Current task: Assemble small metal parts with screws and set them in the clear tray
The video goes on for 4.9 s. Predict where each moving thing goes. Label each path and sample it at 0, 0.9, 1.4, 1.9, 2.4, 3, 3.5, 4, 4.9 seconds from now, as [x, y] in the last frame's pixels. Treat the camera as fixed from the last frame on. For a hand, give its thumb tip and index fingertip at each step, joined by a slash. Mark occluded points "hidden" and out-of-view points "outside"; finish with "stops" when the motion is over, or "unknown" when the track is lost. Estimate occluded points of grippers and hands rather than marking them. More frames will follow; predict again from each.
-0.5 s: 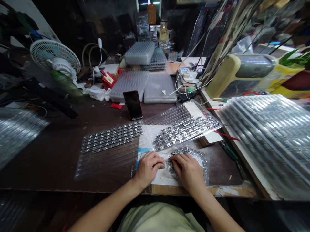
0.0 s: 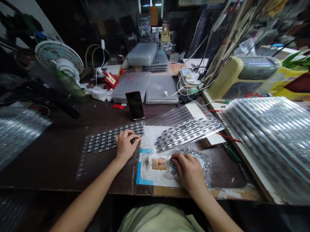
clear plastic bag of screws: [198, 164] [198, 167] [196, 180] [194, 181] [193, 173] [192, 163] [191, 166] [190, 167] [190, 170]
left hand: [138, 137]/[138, 137] [160, 149]/[161, 151] [182, 164]/[179, 164] [185, 171]/[182, 176] [189, 186]/[189, 189] [158, 163]/[164, 159] [173, 167]/[173, 160] [170, 176]/[175, 176] [175, 175]/[178, 169]
right hand: [173, 158]/[173, 159] [172, 158]/[168, 154] [188, 161]/[182, 159] [184, 156]/[183, 160] [193, 147]/[189, 149] [176, 166]/[176, 164] [181, 177]/[178, 167] [192, 189]/[189, 186] [197, 176]/[190, 168]

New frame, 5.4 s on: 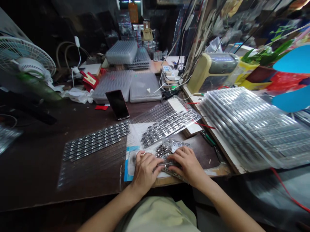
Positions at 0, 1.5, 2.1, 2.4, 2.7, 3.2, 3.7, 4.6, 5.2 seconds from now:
small metal part: hidden [142, 133] [141, 157] [147, 157] [148, 157] [139, 152] [152, 157] [127, 135] hidden
left hand: [163, 165]/[164, 162] [141, 134]/[141, 134] [139, 158]/[142, 155] [145, 158]/[148, 155] [144, 157]/[148, 155] [137, 152]/[140, 151] [151, 157]/[153, 155] [127, 135]/[127, 135] [144, 137]/[143, 138]
right hand: [169, 164]/[169, 160] [164, 153]/[164, 155] [157, 152]/[156, 154] [152, 154]/[151, 155] [151, 155]/[151, 156] [147, 157]/[144, 154] [160, 153]/[160, 154] [146, 157]/[146, 159] [152, 156]/[150, 151]

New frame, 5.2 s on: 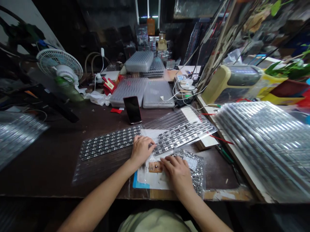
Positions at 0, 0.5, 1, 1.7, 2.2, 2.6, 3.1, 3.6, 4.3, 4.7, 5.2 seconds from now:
small metal part: [155, 145] [152, 158] [157, 166] [152, 162] [163, 167] [162, 167] [137, 139] hidden hidden hidden hidden
small metal part: hidden hidden hidden hidden hidden hidden hidden [155, 148] [155, 165] [156, 166] [151, 160]
left hand: [155, 144]/[155, 145] [151, 160]/[155, 158] [156, 167]/[159, 164] [151, 160]/[153, 159] [162, 167]/[164, 165] [162, 167]/[164, 166] [137, 140]/[138, 139] [154, 147]/[154, 148] [154, 166]/[157, 163] [156, 166]/[158, 165] [150, 160]/[152, 159]
right hand: [163, 165]/[161, 160] [171, 164]/[169, 163] [172, 163]/[168, 163] [161, 165]/[159, 161] [170, 164]/[171, 166] [175, 163]/[171, 161] [155, 166]/[155, 167] [158, 165]/[156, 161] [173, 163]/[170, 160] [172, 163]/[168, 160] [155, 165]/[153, 164]

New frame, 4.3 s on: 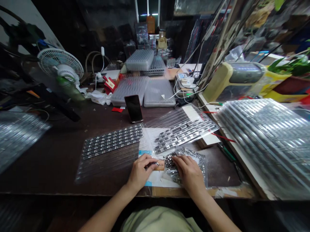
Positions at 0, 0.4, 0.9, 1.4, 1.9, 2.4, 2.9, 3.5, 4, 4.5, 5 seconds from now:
small metal part: [157, 163] [158, 164] [153, 159] [158, 157] [165, 165] [149, 143] [145, 137] hidden hidden hidden hidden
small metal part: hidden hidden hidden hidden hidden hidden hidden [146, 151] [157, 164] [159, 164] [154, 160]
left hand: [156, 164]/[158, 162] [158, 165]/[160, 163] [152, 159]/[154, 157] [158, 158]/[160, 157] [164, 165]/[166, 164] [151, 144]/[151, 143] [146, 139]/[146, 138] [144, 152]/[148, 149] [156, 164]/[158, 162] [158, 165]/[162, 162] [152, 159]/[154, 158]
right hand: [175, 161]/[171, 158] [173, 161]/[169, 158] [157, 164]/[155, 163] [170, 164]/[169, 166] [173, 163]/[171, 164] [166, 164]/[164, 164] [157, 164]/[156, 164] [169, 156]/[167, 154] [166, 157]/[167, 160] [170, 161]/[166, 161] [156, 164]/[155, 163]

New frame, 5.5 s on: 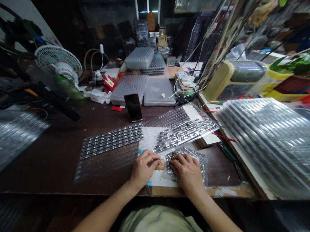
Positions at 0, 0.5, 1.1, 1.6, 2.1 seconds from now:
small metal part: [160, 159] [164, 164] [139, 145] hidden hidden
left hand: [159, 160]/[161, 158] [164, 165]/[166, 163] [141, 145]/[141, 143] unknown

